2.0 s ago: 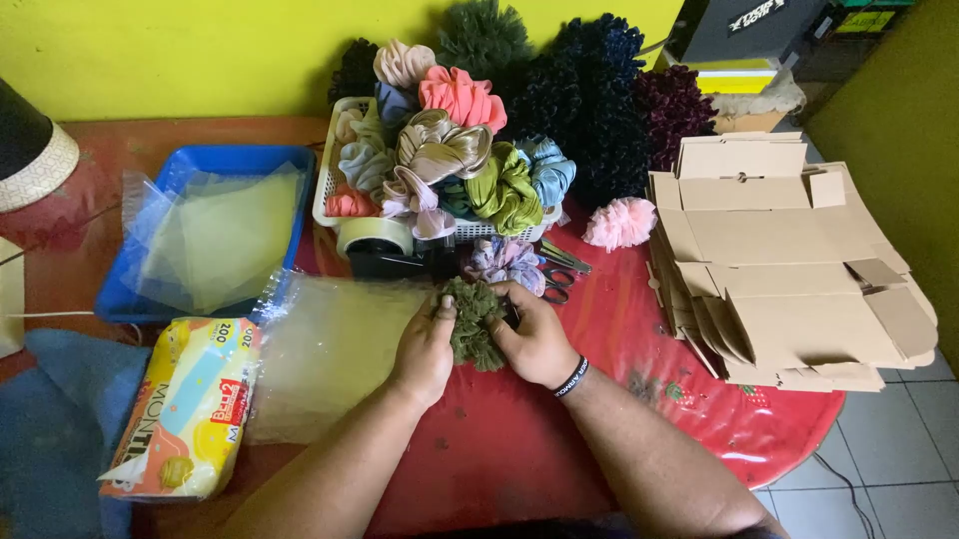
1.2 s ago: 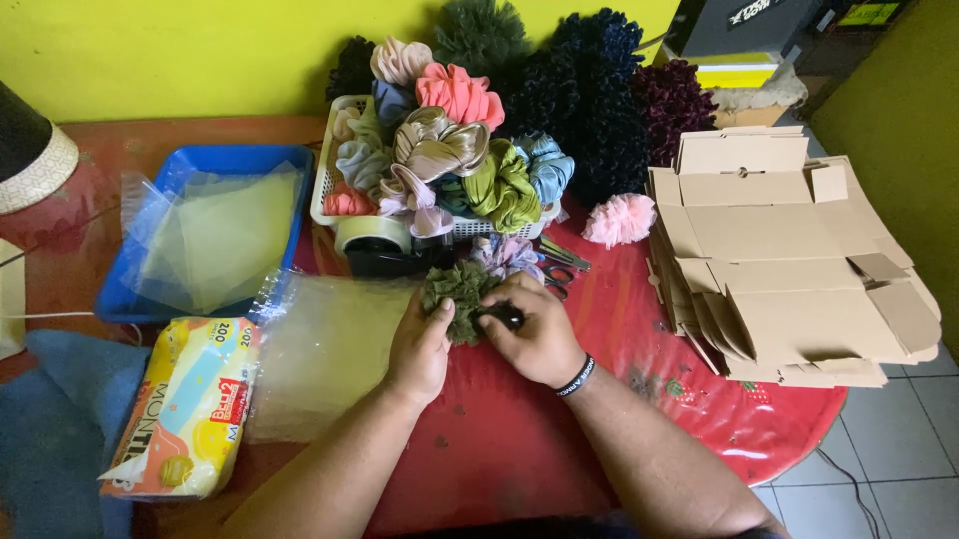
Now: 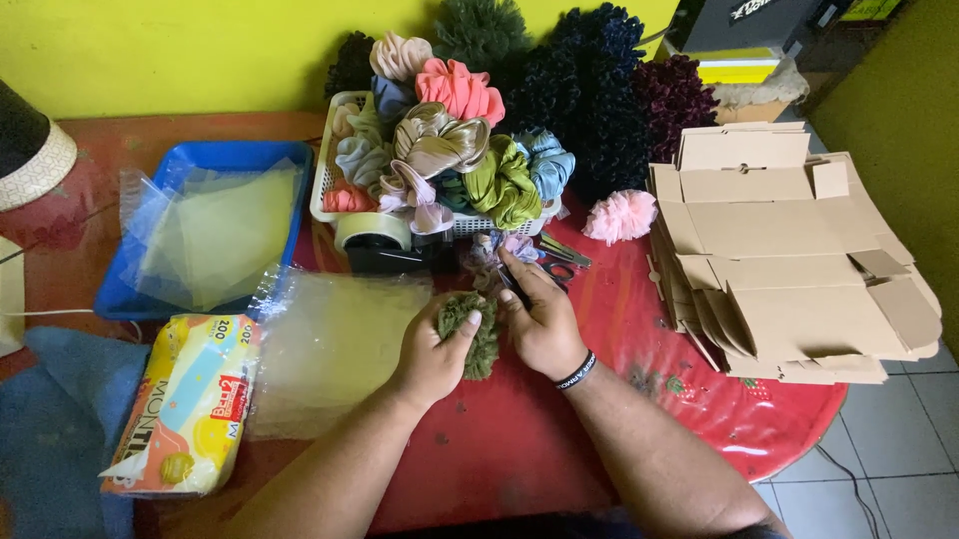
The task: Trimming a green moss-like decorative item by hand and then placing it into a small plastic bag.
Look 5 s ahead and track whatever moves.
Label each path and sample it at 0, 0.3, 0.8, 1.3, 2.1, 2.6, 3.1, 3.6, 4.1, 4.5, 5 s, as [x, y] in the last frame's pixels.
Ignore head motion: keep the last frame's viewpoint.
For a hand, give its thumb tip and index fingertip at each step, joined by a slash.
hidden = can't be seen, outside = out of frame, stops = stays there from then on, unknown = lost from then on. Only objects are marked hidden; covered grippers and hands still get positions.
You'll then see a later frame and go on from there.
olive green ruffled scrunchie: [470, 332] [471, 336] [474, 343] [472, 343] [475, 349] [474, 349] [474, 349] [469, 341] [454, 334] stops
small black thread snips: [514, 286] [515, 299] [512, 303] [507, 302] [513, 311] [513, 315] [512, 315] [533, 293] [524, 302] [522, 309] [520, 311]
left hand: [472, 313]/[472, 298] [472, 315]/[472, 302] [470, 319]/[480, 306] [472, 315]/[483, 304] [482, 320]/[486, 305] [480, 320]/[488, 307] [481, 321]/[488, 307] [457, 313]/[474, 307] [435, 305]/[457, 288] stops
right hand: [506, 291]/[503, 250] [499, 297]/[492, 269] [506, 296]/[484, 281] [496, 298]/[480, 276] [494, 306]/[488, 300] [491, 308]/[489, 305] [490, 307]/[487, 306] [519, 285]/[510, 278] [509, 298]/[503, 292] [501, 308]/[499, 303] [501, 309]/[501, 306]

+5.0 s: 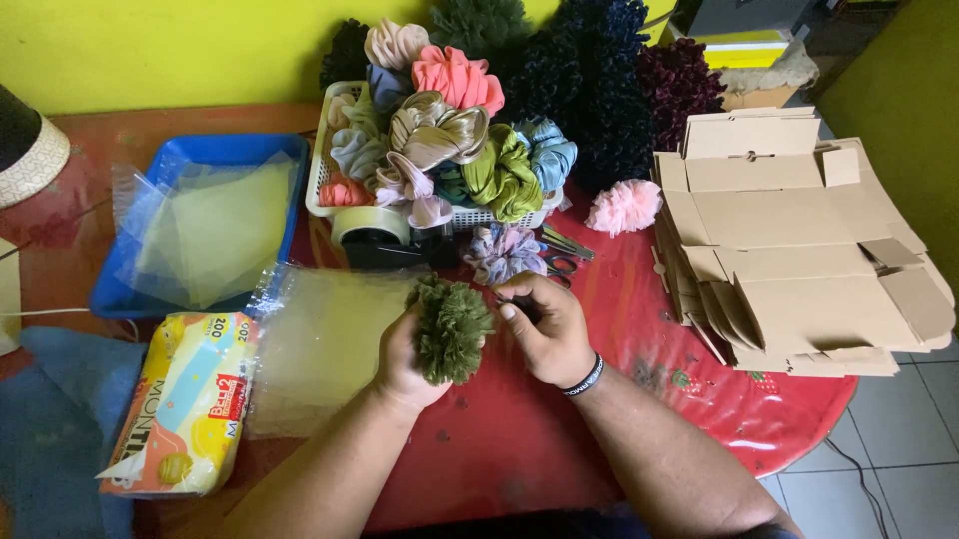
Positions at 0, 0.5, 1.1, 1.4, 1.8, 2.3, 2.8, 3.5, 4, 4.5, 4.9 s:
olive green ruffled scrunchie: [450, 328] [444, 326] [459, 312] [472, 312] [471, 327] [473, 333] [459, 319] [468, 322] [463, 292] [466, 314] [462, 320]
small black thread snips: [521, 305] [518, 306] [510, 304] [519, 312] [514, 306] [509, 291] [518, 304] [514, 318] [502, 320] [514, 282] [525, 292]
left hand: [437, 294]/[464, 289] [417, 295]/[457, 296] [427, 300]/[447, 284] [451, 321]/[451, 279] [470, 318]/[469, 285] [462, 320]/[464, 291] [460, 315]/[447, 293] [471, 330]/[450, 296] [479, 319]/[472, 286] [472, 317]/[470, 287] [471, 317]/[478, 302]
right hand: [502, 304]/[502, 300] [500, 307]/[498, 303] [503, 315]/[484, 300] [491, 313]/[494, 309] [491, 314]/[481, 291] [516, 297]/[491, 269] [502, 304]/[495, 287] [475, 336]/[481, 296] [485, 326]/[470, 315] [526, 287]/[508, 253] [519, 294]/[509, 275]

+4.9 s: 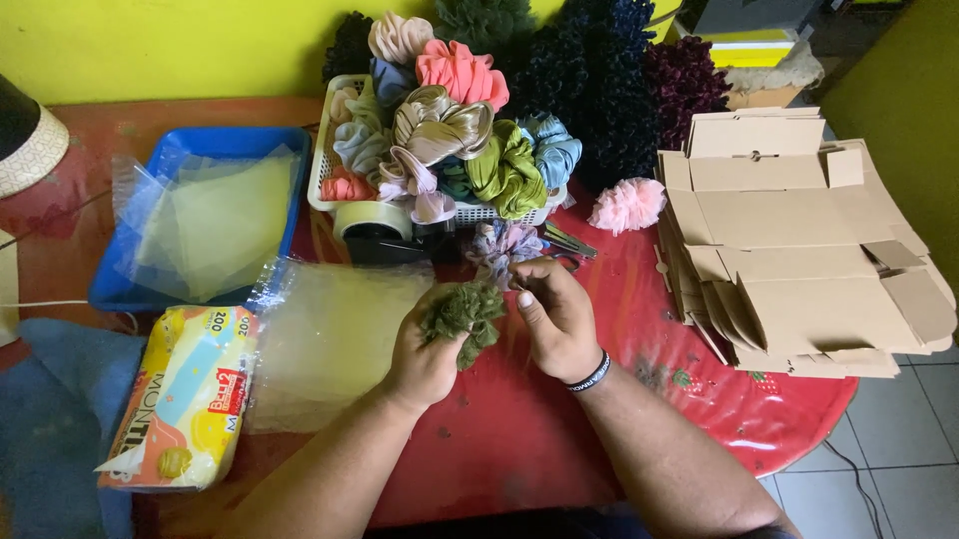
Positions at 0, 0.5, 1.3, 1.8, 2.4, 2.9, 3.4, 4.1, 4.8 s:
olive green ruffled scrunchie: [465, 317] [470, 323] [483, 332] [479, 331] [473, 326] [470, 325] [473, 324] [475, 329] [475, 332]
small black thread snips: [529, 290] [528, 295] [529, 307] [525, 313] [513, 313] [517, 308] [525, 301] [519, 296] [519, 309]
left hand: [474, 314]/[481, 299] [484, 317]/[490, 310] [482, 337]/[504, 317] [473, 334]/[488, 312] [493, 316]/[491, 306] [482, 310]/[490, 301] [482, 316]/[484, 304] stops
right hand: [523, 292]/[512, 273] [515, 294]/[507, 269] [504, 303]/[499, 293] [501, 312]/[500, 307] [482, 313]/[490, 310] [491, 307]/[493, 306] [497, 298]/[498, 300] [502, 298]/[486, 271] [494, 313]/[498, 307]

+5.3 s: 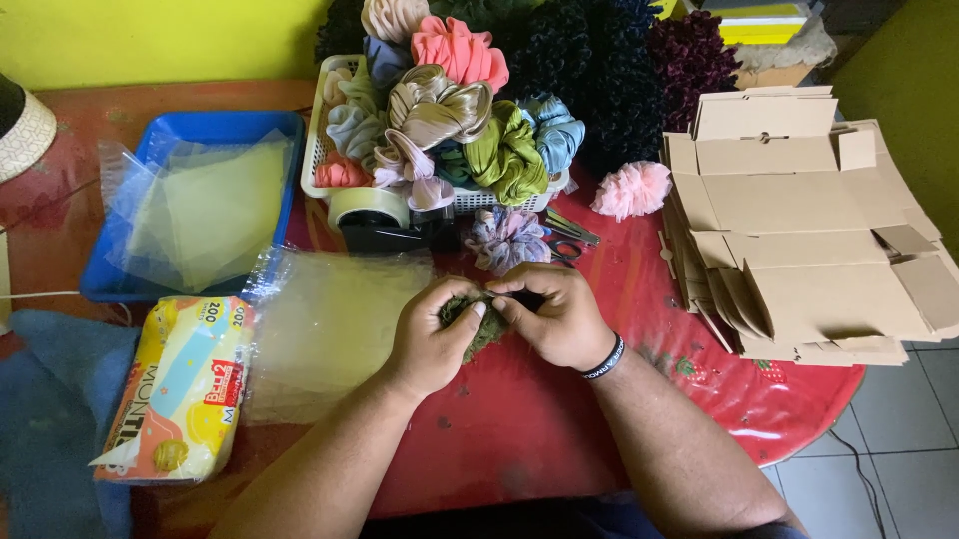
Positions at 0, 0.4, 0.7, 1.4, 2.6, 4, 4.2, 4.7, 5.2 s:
olive green ruffled scrunchie: [475, 322] [475, 322] [474, 320] [468, 320] [457, 308] [456, 298] stops
small black thread snips: [520, 298] [523, 295] [528, 292] [542, 281] [526, 292] [518, 295] stops
left hand: [480, 305]/[482, 298] [478, 307]/[479, 297] [475, 303]/[479, 292] [460, 303]/[469, 289] [448, 295]/[453, 277] [465, 293]/[447, 263] stops
right hand: [494, 298]/[493, 293] [499, 297]/[501, 288] [503, 291]/[506, 282] [517, 279]/[519, 271] [505, 292]/[508, 281] [496, 297]/[498, 283] [491, 301]/[494, 289] stops

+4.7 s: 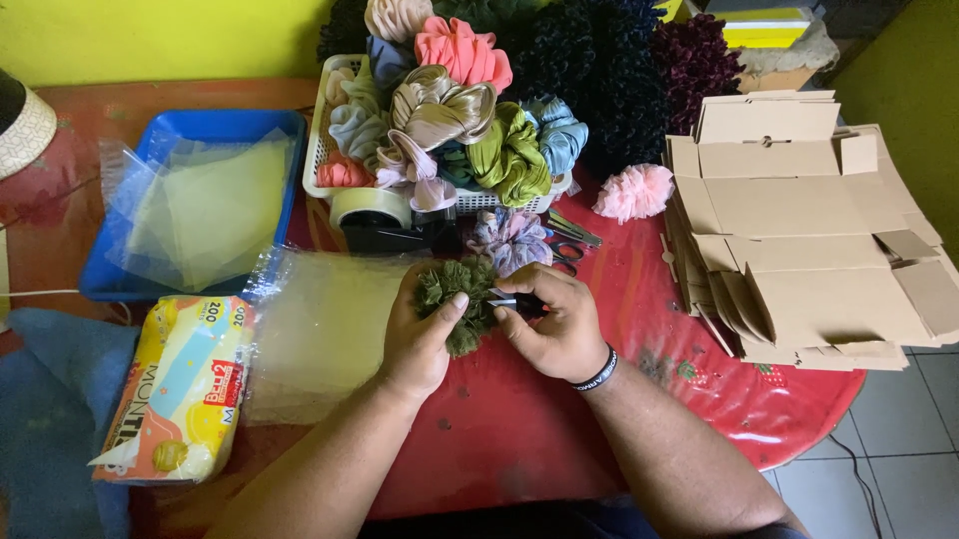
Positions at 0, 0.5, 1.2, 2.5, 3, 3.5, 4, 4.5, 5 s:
left hand: [469, 298]/[453, 268] [468, 297]/[452, 266] [468, 301]/[451, 275] [459, 287]/[462, 260] [443, 288]/[458, 254] [448, 291]/[462, 257] [455, 299]/[469, 273] [448, 292]/[460, 264] [452, 290]/[465, 266]
right hand: [495, 303]/[499, 291] [493, 306]/[498, 292] [495, 304]/[499, 292] [508, 291]/[513, 279] [503, 294]/[510, 287] [502, 296]/[507, 287] [501, 301]/[508, 294] [500, 305]/[505, 297] [515, 293]/[517, 288]

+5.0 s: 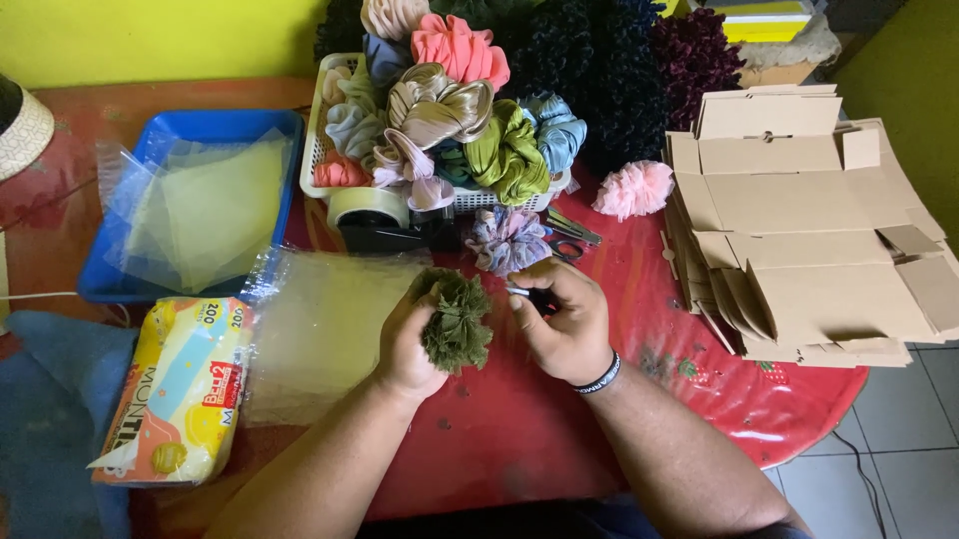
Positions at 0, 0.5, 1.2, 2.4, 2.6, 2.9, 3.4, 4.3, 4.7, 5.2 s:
olive green ruffled scrunchie: [454, 319] [453, 317] [454, 316] [457, 315] [459, 315] [467, 313] [452, 300] [481, 347] [442, 355] [475, 406]
small black thread snips: [533, 296] [520, 309] [526, 305] [524, 307] [533, 298] [537, 290] [513, 280] [493, 293] stops
left hand: [450, 290]/[463, 265] [454, 294]/[469, 278] [445, 289]/[462, 277] [450, 292]/[466, 268] [449, 292]/[461, 266] [460, 297]/[458, 275] [432, 280]/[438, 268] [459, 360]/[468, 315] [433, 361]/[443, 350] [466, 392]/[467, 384]
right hand: [513, 293]/[515, 287] [496, 307]/[501, 299] [502, 302]/[509, 296] [501, 302]/[503, 297] [511, 295]/[515, 286] [516, 287]/[521, 275] [491, 284]/[492, 266] [483, 313]/[476, 289] [479, 304]/[484, 280] [483, 308]/[485, 281]

